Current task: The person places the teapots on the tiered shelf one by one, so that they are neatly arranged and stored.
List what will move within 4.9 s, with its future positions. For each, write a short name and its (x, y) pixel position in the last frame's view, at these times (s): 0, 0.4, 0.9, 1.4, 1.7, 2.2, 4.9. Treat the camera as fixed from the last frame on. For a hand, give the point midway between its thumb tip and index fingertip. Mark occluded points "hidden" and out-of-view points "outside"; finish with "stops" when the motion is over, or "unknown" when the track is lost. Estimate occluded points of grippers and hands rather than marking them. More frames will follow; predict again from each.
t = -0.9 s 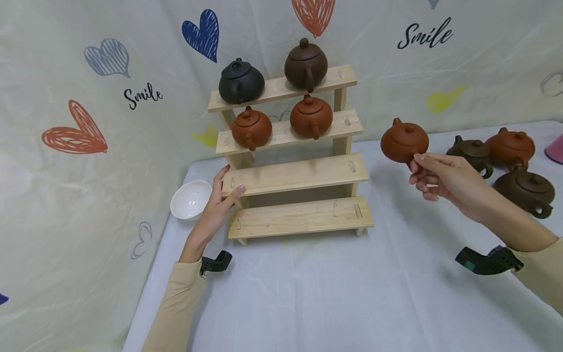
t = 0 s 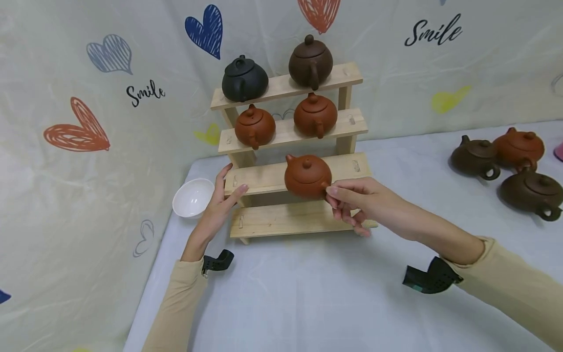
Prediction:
small red clay teapot: (308, 176) (282, 172) (274, 169) (269, 169) (266, 171) stops
right hand: (339, 203) (309, 193) (297, 188) (285, 193) (276, 197) (269, 199) unknown

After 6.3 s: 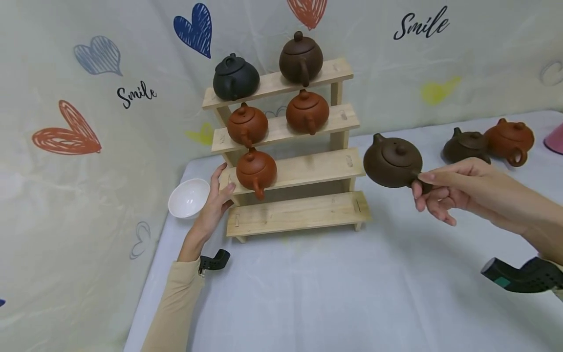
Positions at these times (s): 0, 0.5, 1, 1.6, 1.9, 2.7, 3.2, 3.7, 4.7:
wide dark brown teapot: (392, 162) (331, 161) (320, 160) stops
right hand: (430, 191) (355, 182) (333, 179) (321, 179) (327, 178) (493, 154) unknown

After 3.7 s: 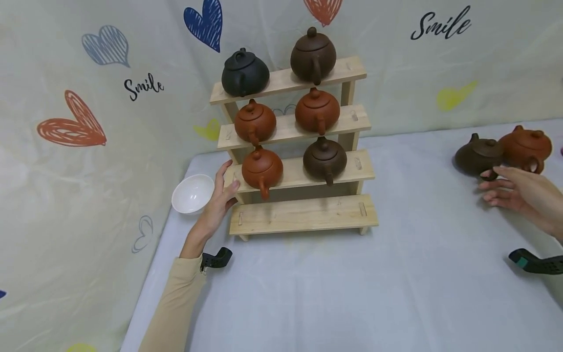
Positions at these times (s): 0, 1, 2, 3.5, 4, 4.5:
small dark brown teapot: (479, 156) (480, 159) (400, 142) (277, 218) (271, 217) (265, 218)
right hand: (496, 172) (488, 171) (433, 178) (289, 244) (273, 247) (263, 248)

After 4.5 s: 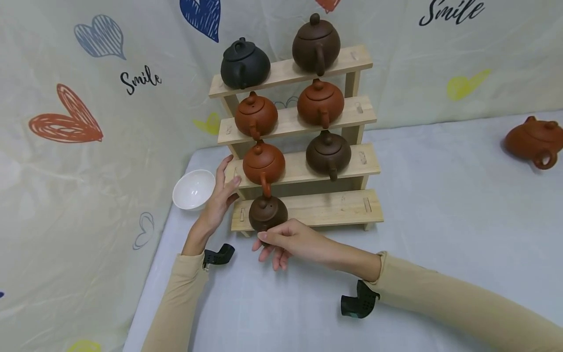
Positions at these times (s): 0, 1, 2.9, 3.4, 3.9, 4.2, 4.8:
wide red clay teapot: (534, 140) (534, 140) hidden hidden (510, 136) (469, 133) (389, 198)
right hand: (265, 245) (347, 251) unknown

